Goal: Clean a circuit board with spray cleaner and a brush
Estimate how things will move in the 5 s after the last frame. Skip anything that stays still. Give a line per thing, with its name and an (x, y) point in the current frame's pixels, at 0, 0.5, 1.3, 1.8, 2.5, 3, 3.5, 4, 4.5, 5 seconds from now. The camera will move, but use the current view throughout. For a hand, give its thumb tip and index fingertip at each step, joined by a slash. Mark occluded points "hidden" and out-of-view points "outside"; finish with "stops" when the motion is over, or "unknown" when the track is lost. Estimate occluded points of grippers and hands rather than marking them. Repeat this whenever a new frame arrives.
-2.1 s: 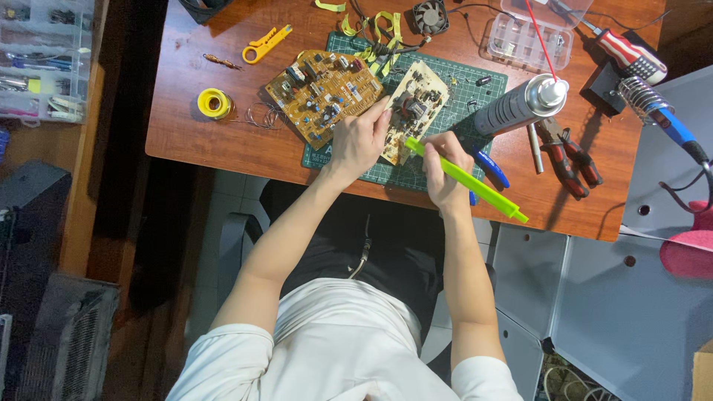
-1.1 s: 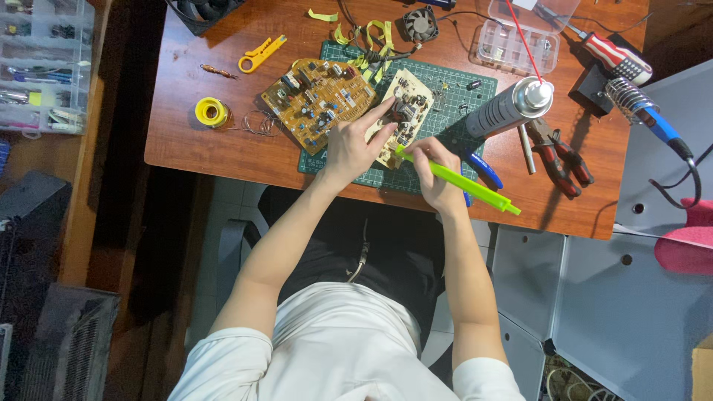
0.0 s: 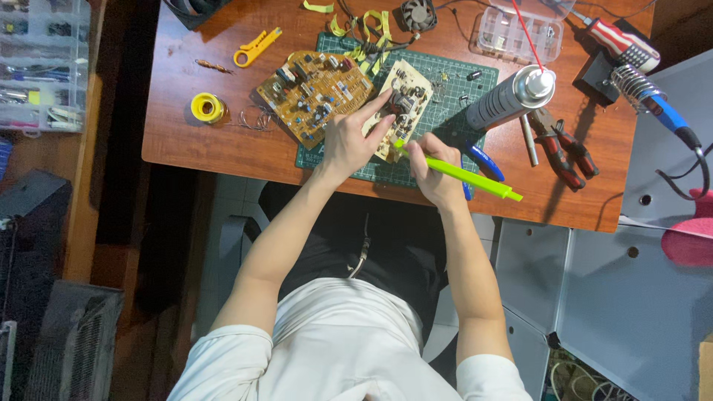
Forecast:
right hand: (411, 142)/(410, 159) (416, 136)/(408, 151) (410, 144)/(405, 162) (411, 136)/(402, 144) (410, 136)/(400, 147) (413, 136)/(405, 148) (410, 140)/(401, 153) (413, 136)/(401, 147) (411, 141)/(401, 152) (421, 132)/(406, 134)

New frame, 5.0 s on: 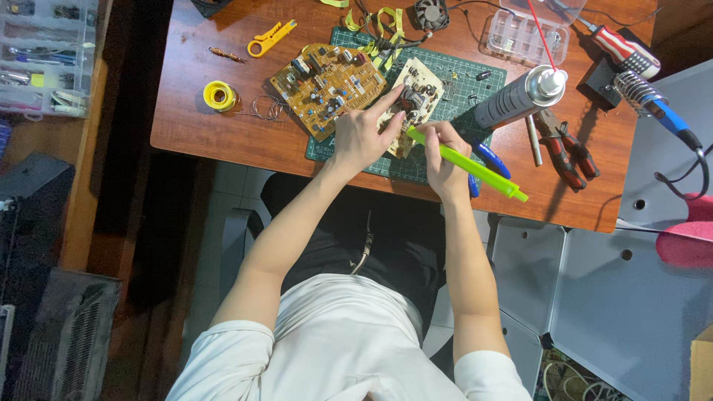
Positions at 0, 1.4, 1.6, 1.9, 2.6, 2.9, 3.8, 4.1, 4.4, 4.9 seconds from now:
right hand: (432, 127)/(417, 129) (423, 137)/(412, 150) (422, 136)/(413, 151) (423, 136)/(411, 149) (423, 136)/(413, 151) (422, 138)/(411, 153) (425, 134)/(415, 133) (414, 140)/(410, 149) (414, 142)/(412, 159) (418, 136)/(412, 151)

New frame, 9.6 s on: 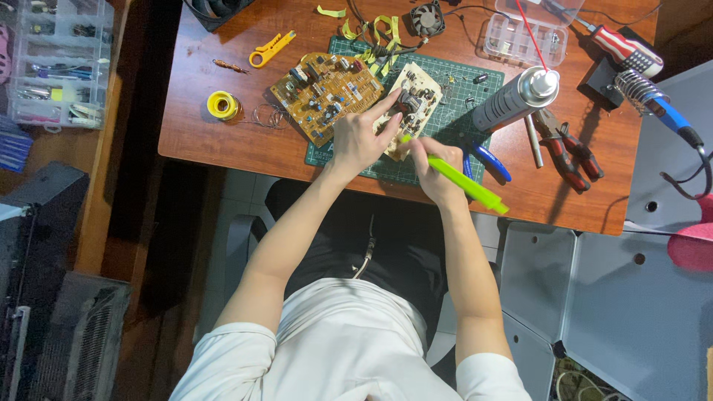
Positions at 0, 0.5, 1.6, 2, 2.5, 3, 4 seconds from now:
lime green brush: (452, 175) (454, 176) (463, 164) (457, 167) (463, 167) (458, 172) (466, 160)
right hand: (415, 137)/(404, 152) (406, 145)/(401, 159) (418, 140)/(416, 155) (427, 130)/(415, 133) (424, 137)/(414, 145) (418, 137)/(405, 139) (422, 130)/(408, 142)

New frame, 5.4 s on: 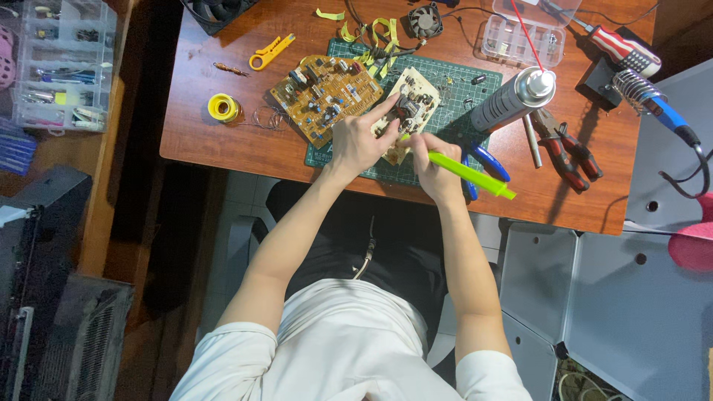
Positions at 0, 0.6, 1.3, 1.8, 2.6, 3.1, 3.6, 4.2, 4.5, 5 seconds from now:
right hand: (415, 134)/(402, 149) (417, 133)/(401, 146) (407, 142)/(403, 166) (411, 142)/(398, 155) (417, 135)/(402, 148) (402, 144)/(406, 167) (413, 136)/(407, 159) (403, 141)/(407, 165) (407, 139)/(408, 164) (413, 138)/(402, 152)

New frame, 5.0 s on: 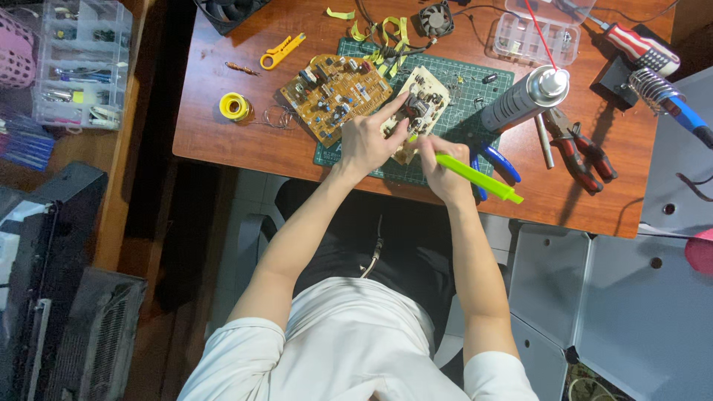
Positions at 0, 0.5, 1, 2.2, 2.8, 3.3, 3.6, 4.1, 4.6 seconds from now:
cream circuit board: (414, 115) (415, 115) (417, 114) (450, 121) (461, 132) (450, 136) (435, 128) (408, 104) (406, 112)
lime green brush: (465, 170) (461, 170) (487, 180) (465, 198) (431, 241) (431, 245) (452, 229) (464, 173) (472, 167)
left hand: (404, 121)/(409, 95) (393, 110)/(407, 94) (394, 113)/(409, 92) (387, 149)/(371, 97) (408, 168)/(402, 109) (401, 170)/(414, 134) (399, 164)/(407, 126) (378, 127)/(376, 83) (380, 122)/(404, 91)
right hand: (422, 137)/(410, 151) (422, 135)/(408, 149) (452, 135)/(426, 140) (446, 130)/(443, 133) (461, 170)/(464, 167) (435, 131)/(442, 123) (434, 135)/(444, 123) (449, 135)/(459, 111) (420, 142)/(407, 148)

